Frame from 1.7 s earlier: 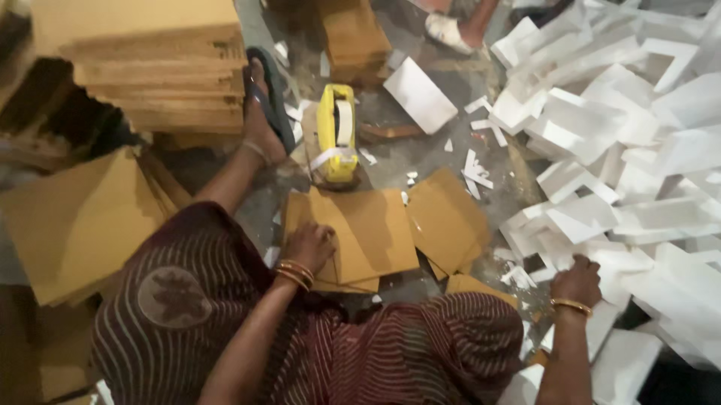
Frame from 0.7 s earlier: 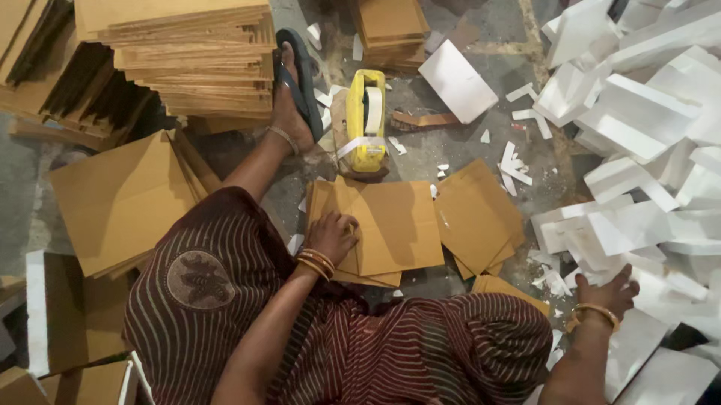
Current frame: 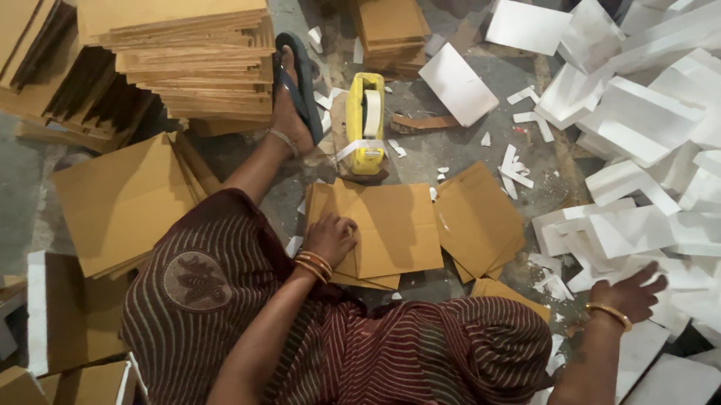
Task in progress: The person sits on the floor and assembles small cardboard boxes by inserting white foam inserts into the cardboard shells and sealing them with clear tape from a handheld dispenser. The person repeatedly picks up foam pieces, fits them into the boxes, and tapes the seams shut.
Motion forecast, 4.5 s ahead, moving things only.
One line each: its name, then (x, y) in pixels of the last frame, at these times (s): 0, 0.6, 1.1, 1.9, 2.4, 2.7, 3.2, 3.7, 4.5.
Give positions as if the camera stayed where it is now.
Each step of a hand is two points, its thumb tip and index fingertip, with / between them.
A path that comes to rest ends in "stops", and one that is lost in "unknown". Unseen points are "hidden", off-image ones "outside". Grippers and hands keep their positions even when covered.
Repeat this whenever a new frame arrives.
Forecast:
white L-shaped foam piece: (667, 290) (645, 238) (366, 247) (333, 173) (370, 230) (369, 238) (377, 245) (376, 251) (372, 242)
brown creased cardboard sheet: (385, 230) (385, 230) (385, 230) (387, 225) (368, 196) (365, 202) (347, 213) (360, 219) (369, 209)
left hand: (353, 240)/(351, 229) (355, 236)/(355, 225) (348, 208)/(353, 194) (306, 191)/(291, 169) (338, 221)/(341, 207) (336, 222)/(344, 216) (345, 222)/(357, 212) (339, 220)/(354, 195) (338, 229)/(352, 210)
right hand: (603, 281)/(656, 266) (670, 285)/(713, 270) (340, 286)/(330, 265) (430, 241)/(447, 226) (412, 243)/(415, 235) (417, 202)/(420, 191) (395, 212)/(397, 203) (406, 215)/(408, 206) (386, 247)/(413, 205)

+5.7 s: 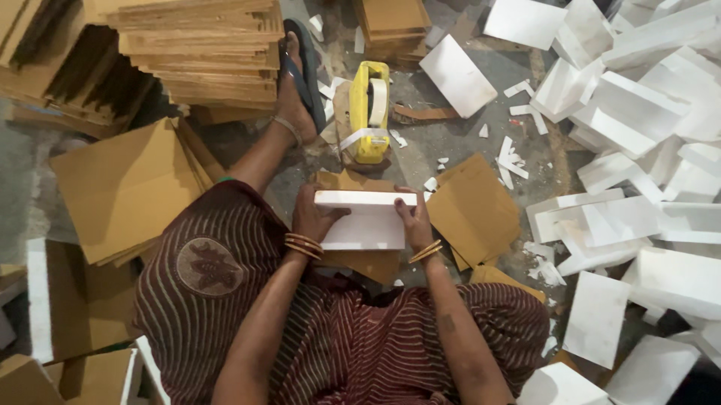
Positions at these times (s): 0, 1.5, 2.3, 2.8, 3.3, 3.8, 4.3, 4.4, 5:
white L-shaped foam piece: hidden hidden hidden hidden (587, 223) (539, 164) stops
left hand: (348, 211)/(320, 188) (365, 213)/(361, 190) (367, 216)/(357, 195) (362, 213)/(360, 193) (362, 214)/(361, 196) (358, 215)/(358, 188) (355, 217)/(354, 200) stops
right hand: (393, 201)/(397, 190) (557, 254)/(585, 242) (578, 326)/(641, 336) (594, 332)/(609, 341) (616, 237)/(615, 247) (494, 229)/(509, 217) (480, 233)/(508, 206) (477, 229)/(499, 204) (472, 231)/(499, 203)

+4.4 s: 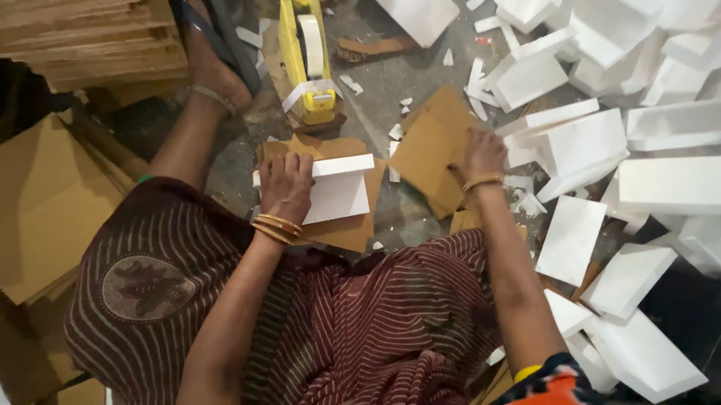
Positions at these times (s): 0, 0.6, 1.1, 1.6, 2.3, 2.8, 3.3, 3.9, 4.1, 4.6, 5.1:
white L-shaped foam piece: (329, 186) (331, 186) (332, 183) (325, 172) (326, 171) (316, 161) (310, 157) (305, 151) (306, 154) (304, 155) (312, 163)
brown creased cardboard sheet: (437, 146) (442, 144) (442, 165) (288, 230) (313, 209) (313, 198) (306, 191) (302, 189) (304, 192) (300, 189) (303, 198)
left hand: (312, 180)/(308, 164) (312, 182)/(309, 163) (314, 177)/(317, 155) (329, 178)/(314, 159) (304, 179)/(302, 162) (297, 172)/(295, 153) (295, 166)/(291, 150) (295, 163)/(291, 154) (292, 163)/(291, 152) (289, 166)/(291, 148) (299, 166)/(300, 150)
right hand: (449, 167)/(469, 136) (444, 171)/(469, 136) (489, 186)/(482, 171) (332, 201)/(322, 190) (344, 190)/(380, 145) (328, 177)/(356, 148) (350, 87)/(346, 87) (353, 170)/(352, 170) (363, 164)/(363, 163) (350, 119)/(343, 121) (354, 151)/(346, 147)

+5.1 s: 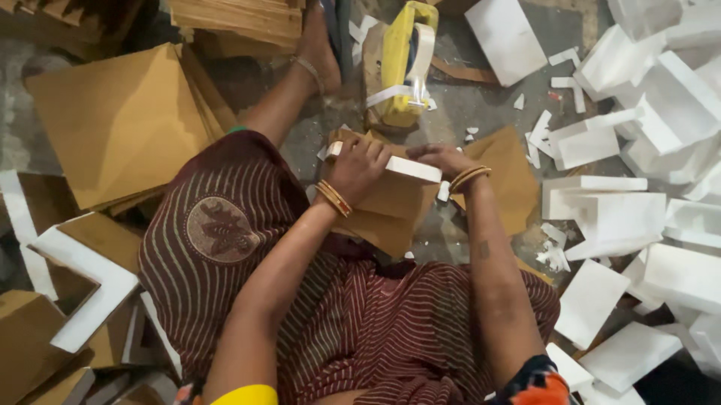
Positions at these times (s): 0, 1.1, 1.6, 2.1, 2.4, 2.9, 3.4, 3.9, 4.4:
white L-shaped foam piece: (392, 164) (406, 169) (427, 162) (431, 163) (426, 164) (425, 171) (419, 176) (454, 157) (408, 143)
brown creased cardboard sheet: (389, 195) (403, 200) (428, 191) (418, 193) (420, 195) (418, 199) (417, 206) (462, 190) (415, 181)
left hand: (379, 163)/(385, 149) (372, 173)/(381, 152) (391, 165)/(394, 149) (387, 171)/(392, 152) (384, 171)/(392, 155) (381, 175)/(392, 157) (384, 181)/(391, 163) (425, 185)/(417, 139) (395, 156)/(399, 121)
right hand: (422, 164)/(413, 159) (430, 97)/(428, 98) (400, 184)/(397, 181) (416, 186)/(422, 182) (418, 131)/(417, 134) (407, 154)/(412, 156) (423, 161)/(431, 144) (456, 214)/(473, 192) (450, 159)/(448, 143)

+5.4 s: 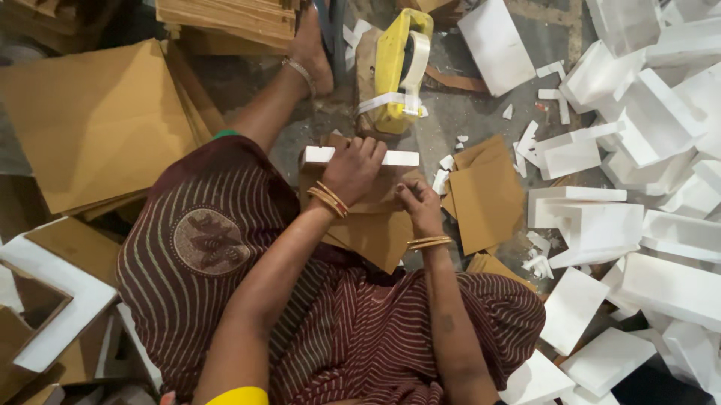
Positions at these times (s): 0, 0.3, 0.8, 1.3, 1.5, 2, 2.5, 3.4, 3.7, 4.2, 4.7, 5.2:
white L-shaped foam piece: (360, 158) (362, 156) (364, 157) (370, 162) (377, 172) (399, 166) (402, 172) (418, 167) (412, 165) (415, 166) (416, 180) (418, 182)
brown creased cardboard sheet: (366, 189) (369, 188) (370, 190) (371, 194) (376, 203) (388, 195) (391, 200) (416, 194) (405, 193) (402, 194) (404, 209) (400, 209)
left hand: (374, 162)/(378, 146) (373, 161)/(378, 148) (374, 167)/(382, 148) (380, 172)/(390, 154) (388, 180)/(400, 166) (357, 161)/(356, 150) (365, 167)/(370, 154) (393, 173)/(386, 153) (372, 171)/(384, 151) (370, 169)/(377, 153) (378, 181)/(379, 170) (375, 184)/(379, 168)
right hand: (400, 186)/(398, 185) (403, 178)/(403, 178) (429, 146)/(422, 140) (403, 161)/(400, 161) (414, 176)/(406, 170) (433, 198)/(436, 173) (423, 96)/(419, 97) (390, 181)/(384, 179) (426, 164)/(431, 164) (393, 140)/(394, 135) (394, 168)/(403, 165) (413, 198)/(414, 172)

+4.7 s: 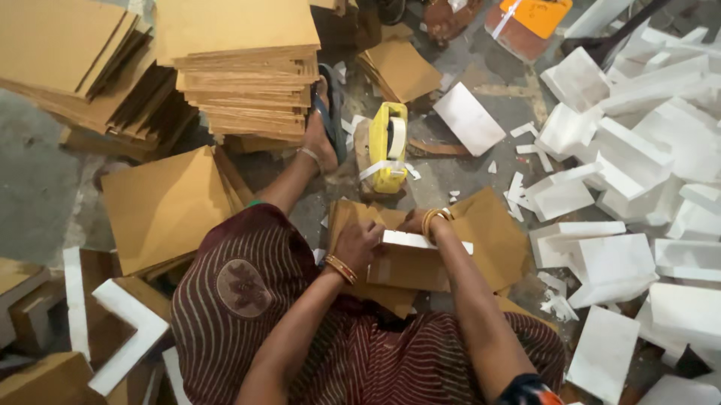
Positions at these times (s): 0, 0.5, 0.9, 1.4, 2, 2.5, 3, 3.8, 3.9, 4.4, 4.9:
white L-shaped foam piece: (417, 241) (416, 240) (421, 242) (421, 246) (417, 210) (417, 214) (410, 216) (443, 239) (476, 234) hidden hidden
brown creased cardboard sheet: (410, 268) (404, 267) (404, 267) (401, 269) (414, 235) (419, 224) (414, 228) (452, 253) (485, 245) hidden hidden
left hand: (380, 243)/(379, 233) (379, 247)/(380, 232) (399, 247)/(397, 215) (385, 251)/(379, 217) (393, 215)/(397, 202) (401, 202)/(394, 176) (401, 208)/(391, 185) (397, 246)/(386, 223) (390, 258)/(381, 238) (376, 273)/(370, 253) (363, 265)/(361, 238)
right hand: (398, 233)/(407, 230) (415, 255)/(411, 232) (413, 255)/(410, 233) (423, 259)/(418, 236) (400, 276)/(400, 262) (423, 257)/(415, 252) (421, 259)/(417, 240) (452, 277)/(458, 271) (474, 269)/(478, 259) (230, 361)/(215, 348) (559, 267)/(593, 268)

